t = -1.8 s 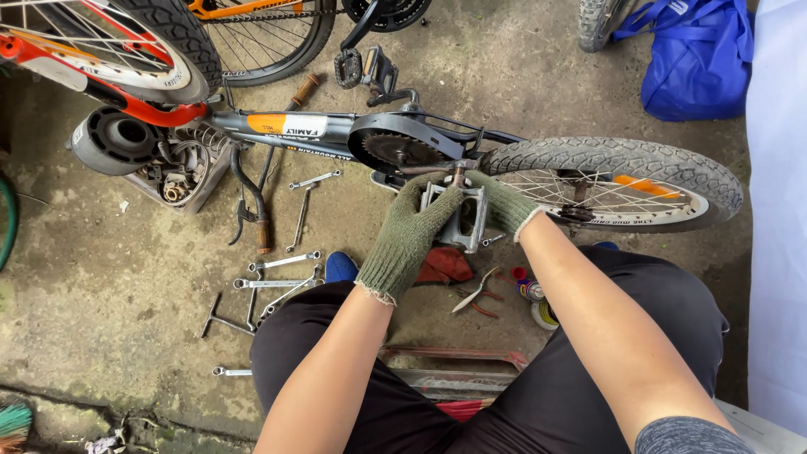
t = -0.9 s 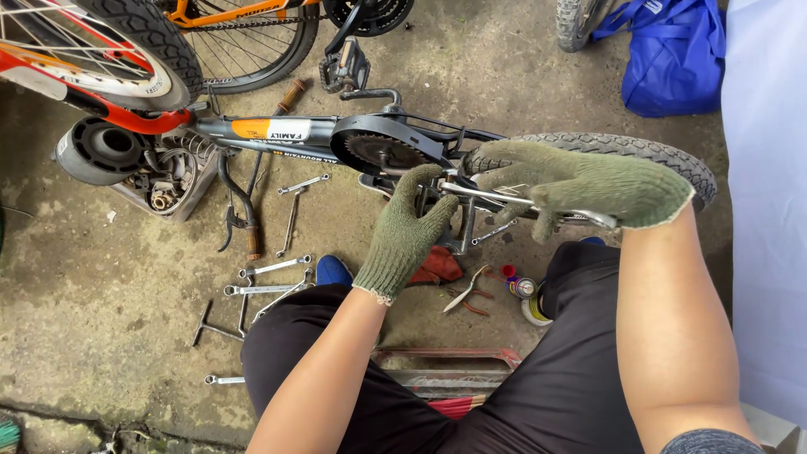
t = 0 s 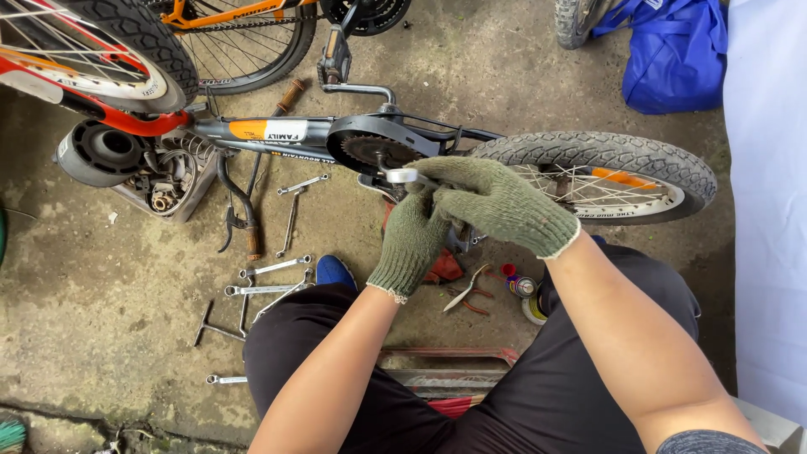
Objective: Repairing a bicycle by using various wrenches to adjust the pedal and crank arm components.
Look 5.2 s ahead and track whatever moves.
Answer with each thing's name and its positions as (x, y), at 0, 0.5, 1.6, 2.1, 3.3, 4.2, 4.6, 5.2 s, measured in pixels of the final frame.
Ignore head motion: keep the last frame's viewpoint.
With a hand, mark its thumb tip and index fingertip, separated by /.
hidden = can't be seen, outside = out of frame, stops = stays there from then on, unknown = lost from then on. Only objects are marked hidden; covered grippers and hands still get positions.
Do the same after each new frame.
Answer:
large silver combination wrench: (414, 179) (381, 179) (426, 195) (438, 218) (434, 235) (481, 201) (489, 186) (523, 163)
grey metal bicycle pedal: (463, 235) (448, 226) (453, 240) (457, 271) (365, 252) stops
left hand: (449, 207)/(442, 190) (430, 183)/(424, 179) (448, 201)/(449, 213) (435, 204)/(438, 207) (460, 261)/(456, 266) (355, 182)/(341, 153) (407, 177)/(387, 137) (384, 173)/(385, 161)
right hand: (441, 204)/(418, 170) (458, 203)/(468, 172) (463, 221)/(459, 198) (471, 260)/(460, 237) (423, 216)/(429, 213) (468, 190)/(468, 180) (472, 178)/(479, 174) (519, 148)/(523, 142)

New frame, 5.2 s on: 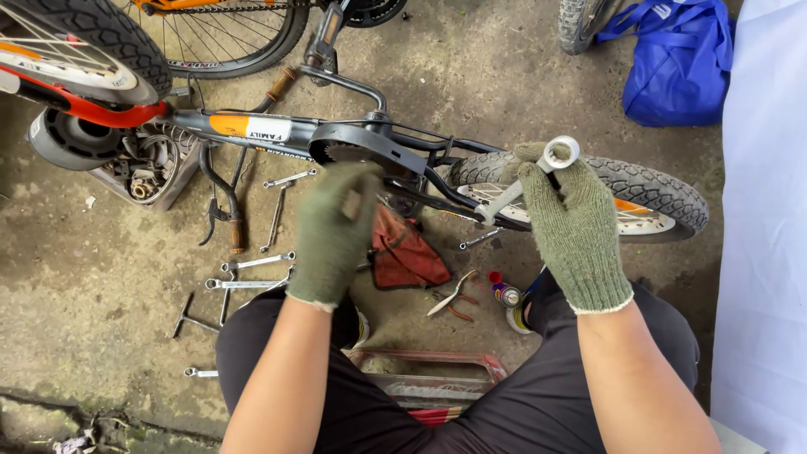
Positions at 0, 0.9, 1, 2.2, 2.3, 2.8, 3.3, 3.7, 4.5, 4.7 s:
large silver combination wrench: (523, 184) (486, 166) (489, 168) (503, 167) (509, 168) (517, 161) (533, 147) (546, 133) (531, 20) (538, 19)
black crankset with chainring and crank arms: (366, 150) (383, 153) (384, 153) (381, 155) (381, 155) (378, 153) (375, 153) (380, 155) (401, 166) (405, 167)
left hand: (379, 183)/(382, 171) (438, 238)/(443, 214) (431, 234)/(436, 217) (415, 184)/(401, 184) (408, 184)/(395, 186) (376, 187)/(368, 180) (386, 183)/(376, 168) (399, 171)/(384, 155) (407, 215)/(390, 187) (404, 205)/(389, 188)
right hand: (520, 168)/(525, 162) (465, 169)/(471, 161) (463, 164)/(471, 156) (483, 160)/(492, 146) (491, 159)/(499, 147) (517, 137)/(533, 123) (559, 111)/(566, 100) (596, 102)/(593, 84) outside outside

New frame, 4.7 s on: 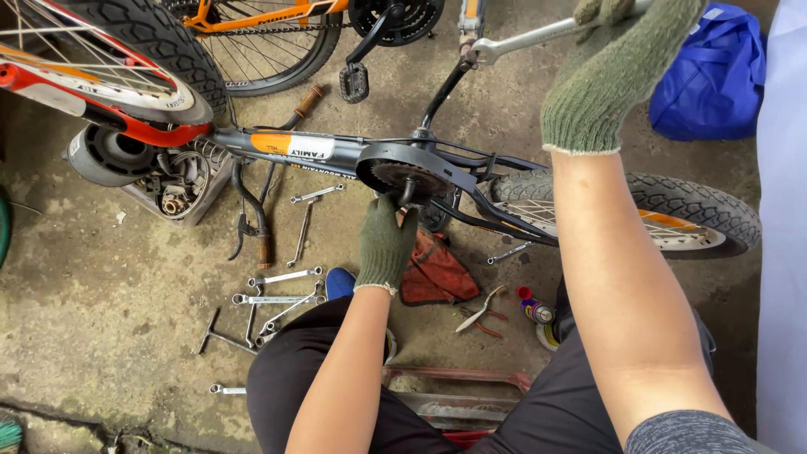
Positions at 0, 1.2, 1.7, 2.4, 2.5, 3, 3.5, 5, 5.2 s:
large silver combination wrench: (552, 30) (505, 26) (491, 28) (506, 7) outside outside outside outside outside
black crankset with chainring and crank arms: (412, 174) (414, 176) (410, 180) (409, 192) (410, 195) (411, 192) (413, 196) (415, 181) (410, 178)
left hand: (413, 212)/(398, 195) (409, 211)/(409, 206) (411, 212)/(410, 205) (414, 221)/(409, 205) (413, 218)/(410, 205) (410, 217)/(412, 206) (415, 217)/(417, 206) (402, 217)/(388, 194) (400, 219)/(369, 183)
right hand: outside/(636, 12) (624, 1)/(583, 22) outside/(546, 24) outside outside outside outside outside outside

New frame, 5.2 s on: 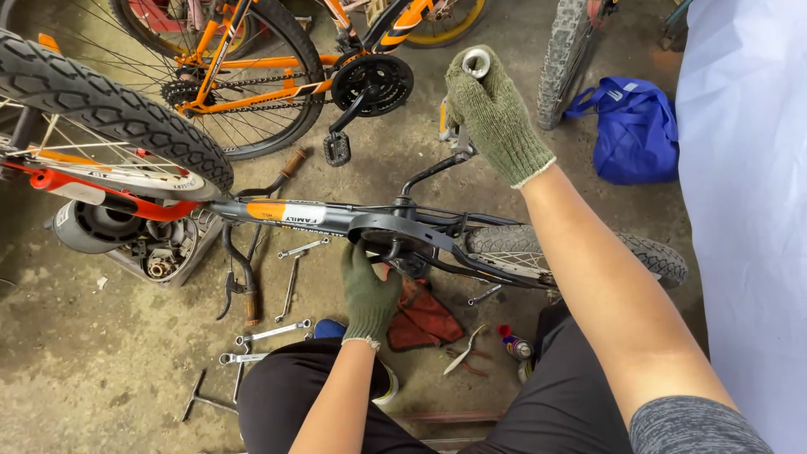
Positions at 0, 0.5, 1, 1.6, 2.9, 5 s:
large silver combination wrench: (470, 93) (461, 102) (444, 87) (424, 122) (393, 130) (393, 140)
black crankset with chainring and crank arms: (398, 235) (417, 230) (392, 223) (399, 241) (414, 232) (412, 234)
left hand: (391, 271)/(362, 240) (408, 171)/(391, 141) (461, 136)/(454, 117) (456, 122)/(445, 107) (420, 122)/(400, 113) (399, 122)/(398, 137)
right hand: (454, 78)/(450, 78) (469, 68)/(450, 93) (448, 76)/(436, 95) (491, 154)/(499, 143) (466, 148)/(469, 139) (468, 130)/(456, 134)

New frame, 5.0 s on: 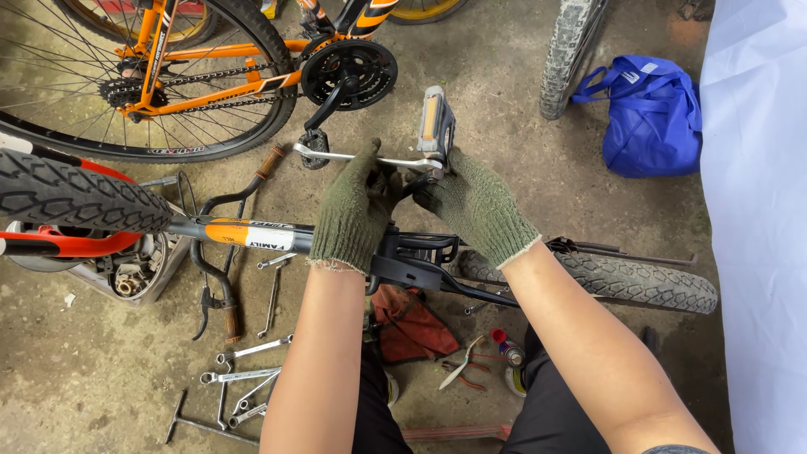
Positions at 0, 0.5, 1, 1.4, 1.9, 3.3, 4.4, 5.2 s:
large silver combination wrench: (368, 159) (363, 161) (370, 164) (370, 163) (416, 165) (420, 166) (424, 169) (479, 165)
grey metal bicycle pedal with orange reflector: (436, 124) (436, 124) (436, 124) (436, 124) (436, 124) (406, 125) (403, 126) (392, 122)
left hand: (374, 140)/(375, 153) (383, 157)/(379, 145) (355, 143)/(319, 161) (386, 169)/(392, 149) (399, 165)/(401, 158) (427, 185)/(408, 153) (427, 184)/(409, 147) (415, 151)/(399, 142)
right hand: (456, 146)/(442, 148) (446, 155)/(429, 149) (445, 150)/(444, 148) (459, 140)/(433, 153) (452, 138)/(429, 134) (422, 177)/(438, 146) (418, 195)/(419, 176) (441, 170)/(452, 154)

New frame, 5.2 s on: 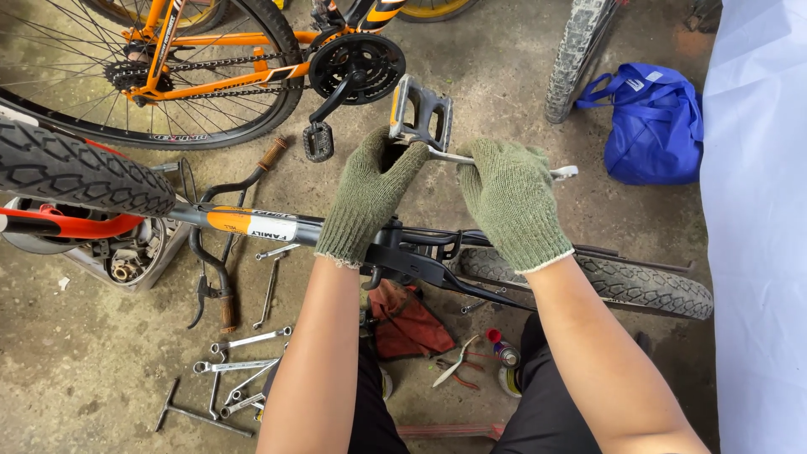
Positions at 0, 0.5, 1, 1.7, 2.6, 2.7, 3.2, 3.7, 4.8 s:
large silver combination wrench: (492, 164) (503, 157) (494, 162) (495, 154) (500, 136) (501, 138) (495, 126) (384, 105) (351, 117)
grey metal bicycle pedal with orange reflector: (421, 113) (420, 114) (422, 117) (414, 114) (421, 107) (423, 110) (426, 107) (433, 106) (439, 113)
left hand: (430, 147)/(413, 137) (429, 140)/(415, 139) (437, 144)/(421, 146) (392, 133)/(411, 133) (448, 169)/(401, 96) (451, 173)/(408, 98) (453, 167)/(413, 103) (443, 151)/(431, 117) (415, 142)/(414, 126)
right hand: (454, 168)/(465, 152) (456, 176)/(458, 144) (461, 173)/(463, 146) (541, 173)/(541, 120) (450, 157)/(454, 143) (456, 164)/(454, 143) (449, 159)/(443, 141) (436, 169)/(429, 148) (434, 153)/(446, 141)

